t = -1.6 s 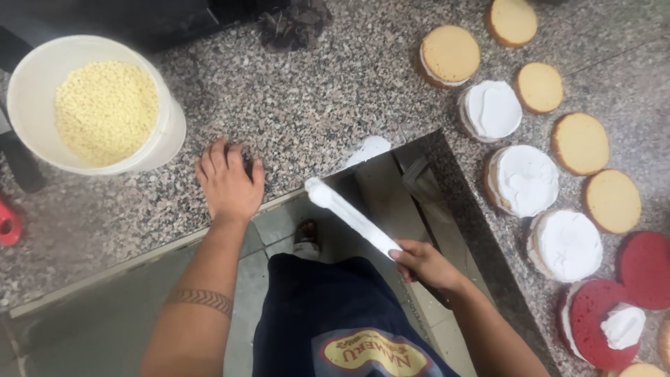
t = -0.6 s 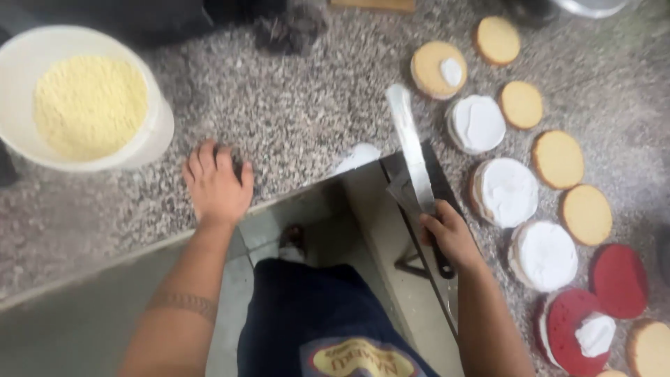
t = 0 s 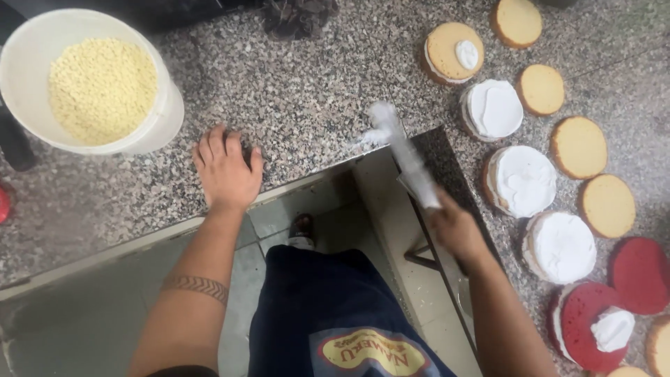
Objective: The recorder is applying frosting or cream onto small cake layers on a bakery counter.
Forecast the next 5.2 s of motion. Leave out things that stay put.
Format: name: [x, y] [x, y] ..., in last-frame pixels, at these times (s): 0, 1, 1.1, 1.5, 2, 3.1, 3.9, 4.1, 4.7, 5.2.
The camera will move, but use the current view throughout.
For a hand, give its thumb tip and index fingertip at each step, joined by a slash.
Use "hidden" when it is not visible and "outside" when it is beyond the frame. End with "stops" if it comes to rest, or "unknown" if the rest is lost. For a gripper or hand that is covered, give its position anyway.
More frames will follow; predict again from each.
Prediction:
long metal icing spatula with black handle: [421, 186] [397, 228] [395, 214] [359, 158] [429, 218] [391, 243] outside [563, 202] [433, 199] [379, 172]
right hand: [430, 218]/[426, 201] [405, 273]/[407, 246] [401, 261]/[409, 233] [372, 193]/[362, 195] [450, 259]/[447, 248] [416, 288]/[415, 264] [613, 318]/[668, 307] [569, 186]/[555, 186] [440, 239]/[446, 211] [390, 230]/[394, 201]

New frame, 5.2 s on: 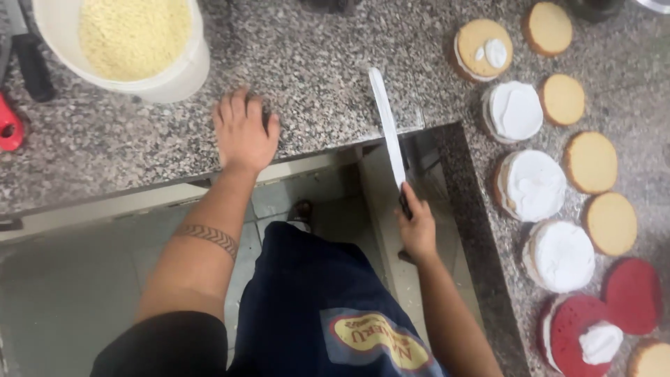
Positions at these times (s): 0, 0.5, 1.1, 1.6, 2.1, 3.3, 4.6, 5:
long metal icing spatula with black handle: [394, 152] [424, 211] [636, 211] [528, 133] [627, 162] outside [669, 81] [576, 158]
left hand: [275, 117]/[257, 98] [276, 116]/[258, 96] [277, 116]/[261, 94] [280, 111]/[262, 84] [388, 59]/[382, 29] [396, 60]/[386, 31] stops
right hand: [397, 212]/[405, 182] [432, 257]/[433, 234] [579, 190]/[566, 185] [479, 184]/[482, 177] [645, 198]/[652, 178] outside outside [565, 207]/[576, 182]

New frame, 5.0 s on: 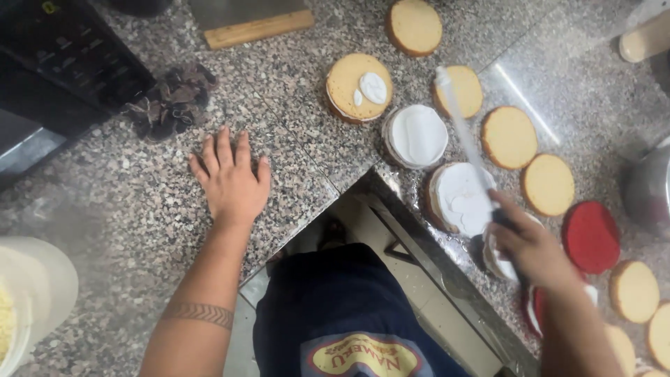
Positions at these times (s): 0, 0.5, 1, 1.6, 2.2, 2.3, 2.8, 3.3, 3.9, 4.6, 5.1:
long metal icing spatula with black handle: [479, 173] [456, 210] [441, 223] [438, 205] [432, 215] [443, 205] [456, 224] [371, 224] [372, 276] [325, 252] [388, 243]
left hand: [264, 160]/[242, 133] [262, 160]/[241, 133] [262, 161]/[243, 134] [260, 163]/[240, 138] [258, 164]/[238, 139] [259, 164]/[238, 140] [259, 165]/[240, 139] [253, 166]/[243, 145] [184, 197]/[160, 175] [187, 200]/[163, 178] [191, 200]/[165, 179]
right hand: [491, 229]/[491, 194] [458, 270]/[465, 237] [445, 280]/[450, 246] [442, 257]/[448, 223] [441, 263]/[438, 231] [454, 255]/[451, 224] [462, 271]/[463, 241] [387, 289]/[386, 252] [394, 319]/[390, 297] [356, 284]/[353, 294] [417, 276]/[414, 290]

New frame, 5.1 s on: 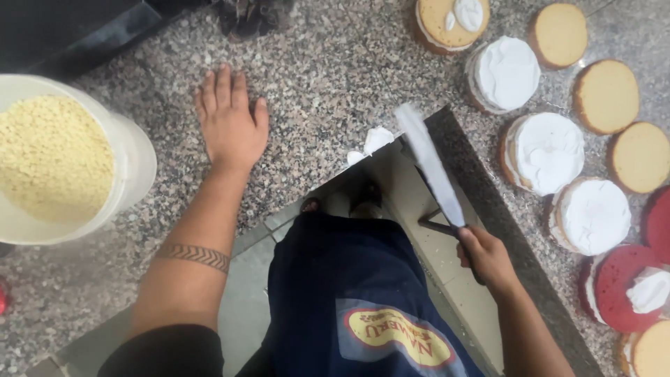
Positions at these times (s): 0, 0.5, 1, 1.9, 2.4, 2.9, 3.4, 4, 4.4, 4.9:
long metal icing spatula with black handle: [441, 191] [579, 223] [478, 129] [609, 187] [575, 164] [662, 81] [640, 18] [535, 103] [372, 106] [427, 242]
left hand: [259, 99]/[236, 73] [258, 99]/[237, 73] [259, 97]/[239, 72] [259, 101]/[244, 80] [291, 85]/[253, 53] [300, 83]/[259, 53] [295, 86]/[257, 60] [292, 81]/[252, 56] [274, 91]/[256, 67] [264, 167]/[253, 141]
right hand: [466, 227]/[458, 241] [562, 238]/[561, 215] [458, 189]/[459, 167] [575, 244]/[593, 238] [561, 221]/[573, 205] outside outside [581, 164]/[579, 135] [387, 175]/[395, 143] [438, 282]/[445, 258]

